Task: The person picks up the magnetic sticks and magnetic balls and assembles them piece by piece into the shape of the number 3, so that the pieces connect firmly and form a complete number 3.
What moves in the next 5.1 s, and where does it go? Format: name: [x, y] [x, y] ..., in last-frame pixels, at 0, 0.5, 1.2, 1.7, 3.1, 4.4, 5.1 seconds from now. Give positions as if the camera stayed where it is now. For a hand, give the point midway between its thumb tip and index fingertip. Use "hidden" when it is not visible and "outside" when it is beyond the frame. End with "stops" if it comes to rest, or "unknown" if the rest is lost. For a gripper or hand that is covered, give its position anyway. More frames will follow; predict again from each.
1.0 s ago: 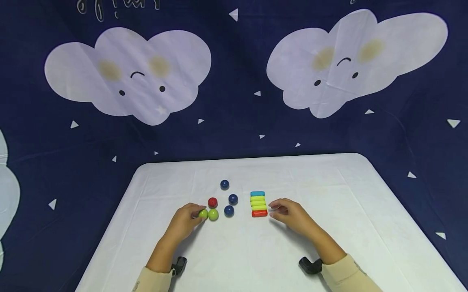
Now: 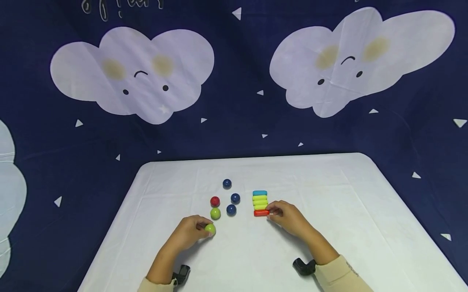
green magnetic ball: [210, 230] [218, 235] [227, 236] [230, 237] [234, 238] stops
red magnetic stick: [262, 213] [261, 214] [261, 220] [255, 231] [248, 238] stops
left hand: [213, 231] [221, 236] [230, 237] [233, 238] stops
right hand: [268, 215] [268, 215] [268, 221] [262, 231] [255, 236] [237, 210] [233, 209]

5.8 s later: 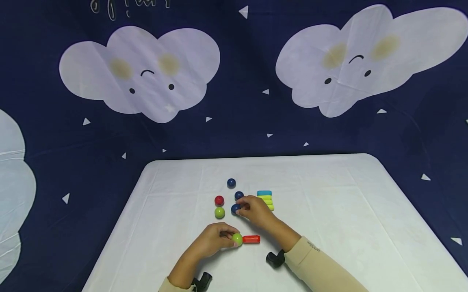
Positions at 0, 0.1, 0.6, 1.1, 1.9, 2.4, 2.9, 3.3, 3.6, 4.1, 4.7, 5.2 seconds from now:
dark blue magnetic ball: [235, 209] [236, 210] [241, 214] [249, 219] [265, 233] [266, 237] stops
right hand: [237, 209] [237, 209] [242, 213] [251, 220] [267, 232] [267, 238] [267, 238] [267, 238] [267, 237] [273, 222] [272, 210] [272, 209]

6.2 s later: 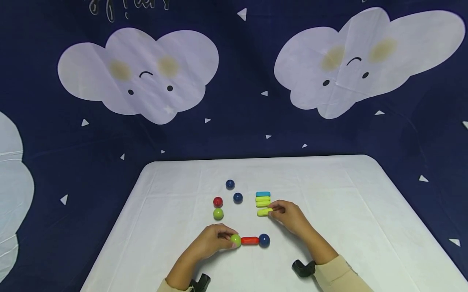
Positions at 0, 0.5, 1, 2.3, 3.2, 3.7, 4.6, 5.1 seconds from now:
yellow magnetic stick: [265, 212] [266, 216] [265, 223] [263, 225] [262, 228] stops
right hand: [270, 212] [269, 211] [265, 216] [263, 224] [264, 235] stops

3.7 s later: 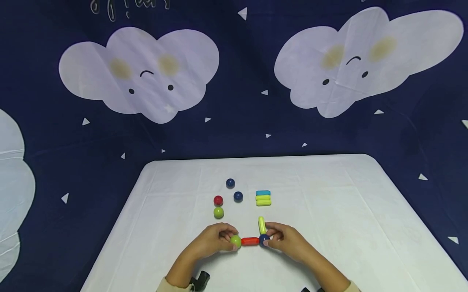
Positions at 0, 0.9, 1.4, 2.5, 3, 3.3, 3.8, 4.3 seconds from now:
green magnetic ball: [219, 213] [219, 212] [222, 215] [252, 216] [259, 215] stops
left hand: [237, 241] [215, 213] [223, 215] [254, 216] [261, 215] [262, 215] [261, 213] [252, 220]

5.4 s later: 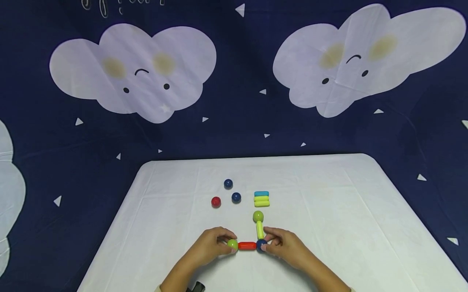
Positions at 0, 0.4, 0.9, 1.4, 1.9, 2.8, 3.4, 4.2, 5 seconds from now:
light blue magnetic stick: [261, 194] [261, 194] [261, 194] [261, 194] [257, 191] [254, 187] stops
right hand: [263, 238] [268, 225] [272, 207] [268, 199] [261, 195] [260, 189] [265, 196] [263, 205] [259, 208]

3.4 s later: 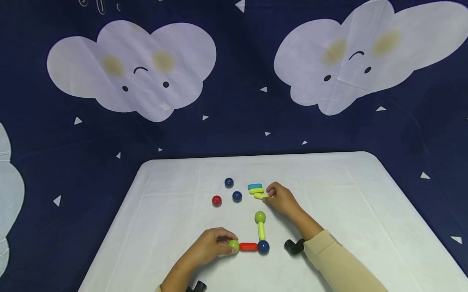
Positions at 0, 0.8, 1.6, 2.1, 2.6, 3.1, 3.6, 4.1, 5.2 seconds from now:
green magnetic ball: [233, 246] [233, 245] [233, 245] [234, 246] [234, 247] [233, 257] stops
yellow magnetic stick: [261, 196] [261, 202] [259, 203] [259, 204] [259, 205] [260, 206] [259, 212] stops
red magnetic ball: [216, 200] [216, 200] [216, 200] [216, 200] [216, 200] [216, 200] [216, 200] [217, 200] [235, 211]
left hand: [238, 247] [238, 247] [238, 247] [238, 248] [238, 250] [234, 239] [214, 207] [217, 201] [236, 212]
right hand: [266, 195] [264, 204] [260, 207] [261, 207] [261, 208] [261, 209] [262, 211] [261, 217] [261, 218]

